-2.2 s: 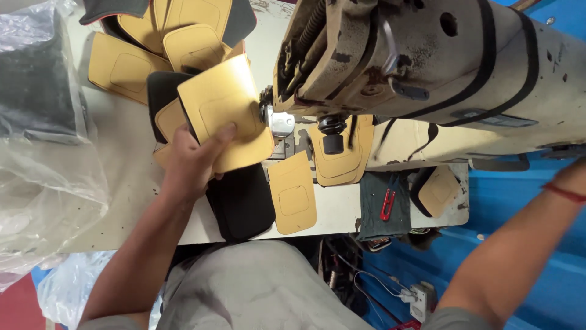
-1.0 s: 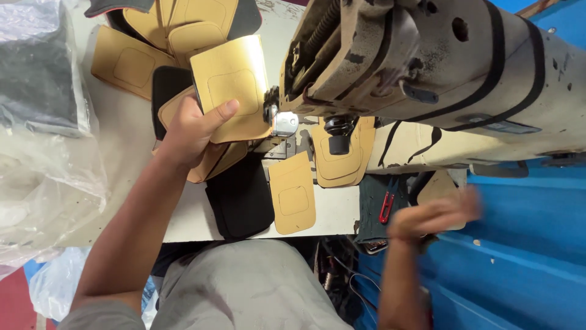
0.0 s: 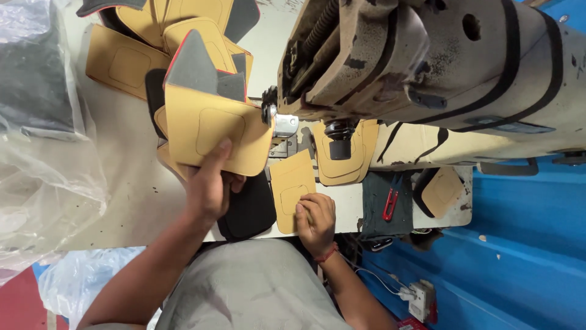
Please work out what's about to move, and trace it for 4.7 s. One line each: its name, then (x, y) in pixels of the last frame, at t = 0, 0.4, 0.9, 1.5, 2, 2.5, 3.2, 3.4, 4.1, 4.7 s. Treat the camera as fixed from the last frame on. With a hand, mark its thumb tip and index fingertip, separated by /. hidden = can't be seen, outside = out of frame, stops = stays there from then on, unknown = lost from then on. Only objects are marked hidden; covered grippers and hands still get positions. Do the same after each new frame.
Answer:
tan and black padded shoe tongue: (218, 130) (218, 123) (222, 121) (234, 138) (236, 146) (238, 150) (234, 95) (232, 83) (242, 78) (244, 80)
left hand: (227, 143)/(231, 137) (232, 128)/(236, 123) (226, 135)/(246, 137) (244, 161)/(271, 170) (234, 151)/(214, 120) (239, 170)/(217, 141) (242, 117)/(209, 79) (241, 109)/(206, 70) (222, 99)/(240, 76) (224, 97)/(243, 76)
right hand: (298, 206)/(301, 203) (298, 205)/(301, 202) (296, 204)/(298, 201) (296, 205)/(299, 202) (282, 205)/(281, 192) (273, 184)/(269, 193) (460, 178)/(465, 168) (463, 168)/(485, 162) (475, 179)/(487, 165) (466, 174)/(482, 163)

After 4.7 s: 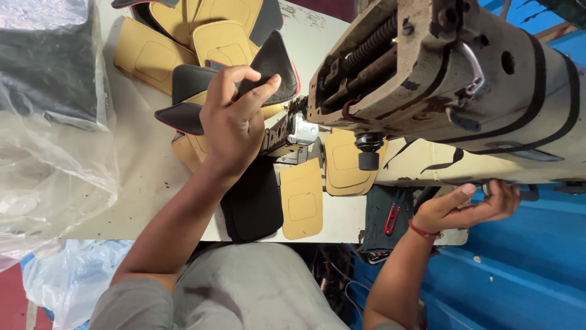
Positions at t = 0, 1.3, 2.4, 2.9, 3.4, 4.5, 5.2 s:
tan and black padded shoe tongue: (268, 81) (262, 110) stops
tan fabric panel with stitched square: (301, 200) (299, 199) (280, 205) (261, 207) (257, 202) (252, 167) (252, 157)
black foam pad: (252, 201) (257, 198) (261, 175) hidden hidden hidden hidden
dark metal sewing machine lever: (509, 192) (508, 192) (508, 192) (508, 192) (508, 192) (508, 192) (498, 185)
left hand: (254, 95)/(277, 77) (260, 212)/(251, 164) (256, 192)/(268, 179) (225, 187)/(250, 178) (239, 192)/(248, 177) (236, 155)/(242, 143) (236, 144)/(244, 130)
right hand: (473, 190)/(488, 181) (305, 207)/(315, 200) (301, 218)/(299, 210) (285, 219)/(291, 205) (283, 215)/(291, 200) (457, 184)/(471, 179) (454, 179)/(486, 179)

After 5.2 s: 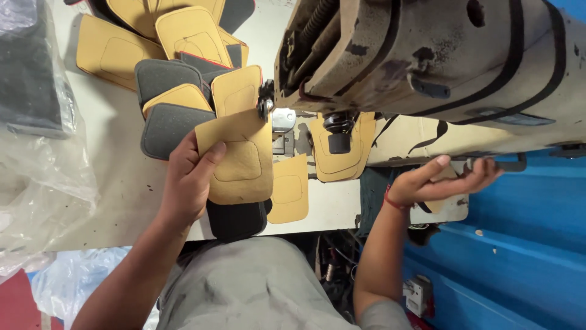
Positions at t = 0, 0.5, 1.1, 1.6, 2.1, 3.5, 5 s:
tan fabric panel with stitched square: (237, 159) (233, 157) (231, 140) (228, 107) (210, 105) (215, 111) (236, 128)
left hand: (220, 146)/(227, 131) (223, 170)/(222, 143) (227, 170)/(231, 153) (234, 129)/(237, 125) (232, 124)/(234, 120) (231, 119)/(245, 126) (239, 151)/(215, 119)
right hand: (451, 162)/(484, 159) (266, 199)/(260, 198) (264, 186)/(252, 182) (264, 155)/(253, 160) (271, 181)/(262, 186) (279, 200)/(277, 202) (274, 166)/(261, 178)

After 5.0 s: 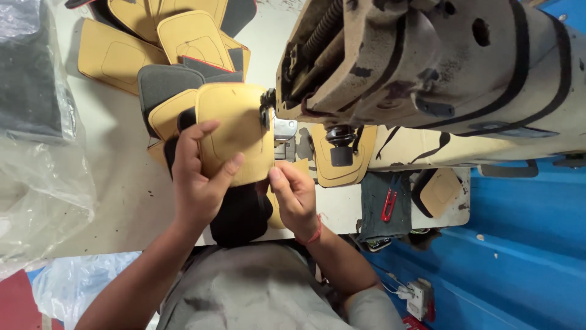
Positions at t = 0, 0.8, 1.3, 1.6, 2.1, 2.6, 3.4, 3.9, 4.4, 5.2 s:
tan fabric panel with stitched square: (235, 134) (227, 91) (215, 115) (213, 118) (210, 122) (207, 126) hidden hidden hidden hidden
black foam pad: hidden hidden (202, 84) (185, 100) (185, 107) (201, 132) (220, 159) (234, 163) (245, 146) (240, 134)
left hand: (239, 157)/(214, 126) (225, 104)/(208, 74) (202, 95)/(213, 90) (215, 102)/(230, 99) (210, 111)/(226, 109) (204, 134)/(183, 120) (214, 171)/(221, 167) (215, 177)/(233, 170) (225, 163)/(242, 146) (221, 158)/(241, 141)
right hand: (274, 171)/(261, 183) (457, 165)/(476, 156) (459, 169)/(467, 163) (459, 170)/(468, 163) (467, 173)/(474, 169) outside outside outside/(581, 142) outside (371, 202)/(378, 193)

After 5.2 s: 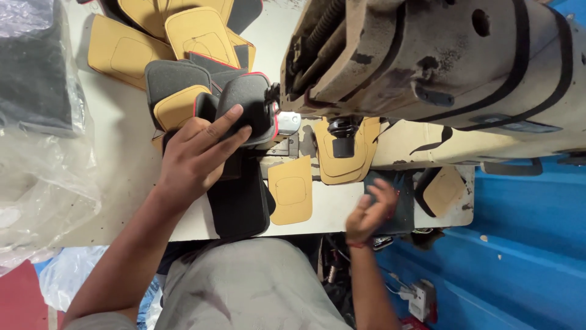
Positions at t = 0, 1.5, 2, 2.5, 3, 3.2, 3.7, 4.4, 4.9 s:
black foam pad: (245, 108) (241, 70) (210, 100) stops
tan fabric panel with stitched square: (290, 191) (290, 191) (287, 190) (282, 192) (316, 187) (313, 215) (253, 195) (247, 186) (237, 175)
black foam pad: (239, 199) (239, 199) (243, 211) (206, 154) (221, 171) (249, 179) (225, 165) hidden hidden
left hand: (224, 147)/(244, 130) (259, 112)/(265, 82) (241, 208)/(221, 180) (206, 157)/(191, 153) (212, 164)/(199, 160) (235, 175)/(233, 164) (212, 174)/(238, 161) (228, 173)/(235, 160) (222, 160)/(227, 150)
right hand: (372, 196)/(380, 188) (553, 162)/(575, 163) (290, 205)/(307, 193) (283, 206)/(305, 188) (331, 203)/(326, 193) (315, 214)/(314, 203) (282, 206)/(285, 199) (279, 201)/(282, 198) (272, 182)/(271, 191)

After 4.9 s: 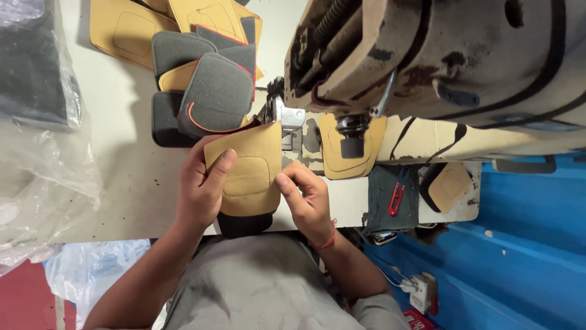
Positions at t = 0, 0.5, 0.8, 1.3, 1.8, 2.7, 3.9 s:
tan fabric panel with stitched square: (246, 171) (244, 169) (244, 162) (244, 160) (242, 154) (242, 154) (238, 95)
dark metal sewing machine lever: (524, 166) (524, 166) (524, 166) (507, 167) (523, 164) stops
left hand: (229, 153)/(235, 143) (229, 148)/(221, 156) (229, 136)/(219, 150) (229, 137)/(219, 150) (227, 128)/(221, 140) (235, 176)/(240, 156) (239, 113)/(246, 104)
right hand: (280, 177)/(279, 186) (277, 172)/(277, 187) (278, 164)/(277, 179) (465, 164)/(492, 157) (309, 185)/(306, 171) (275, 199)/(268, 196) (277, 141)/(267, 152)

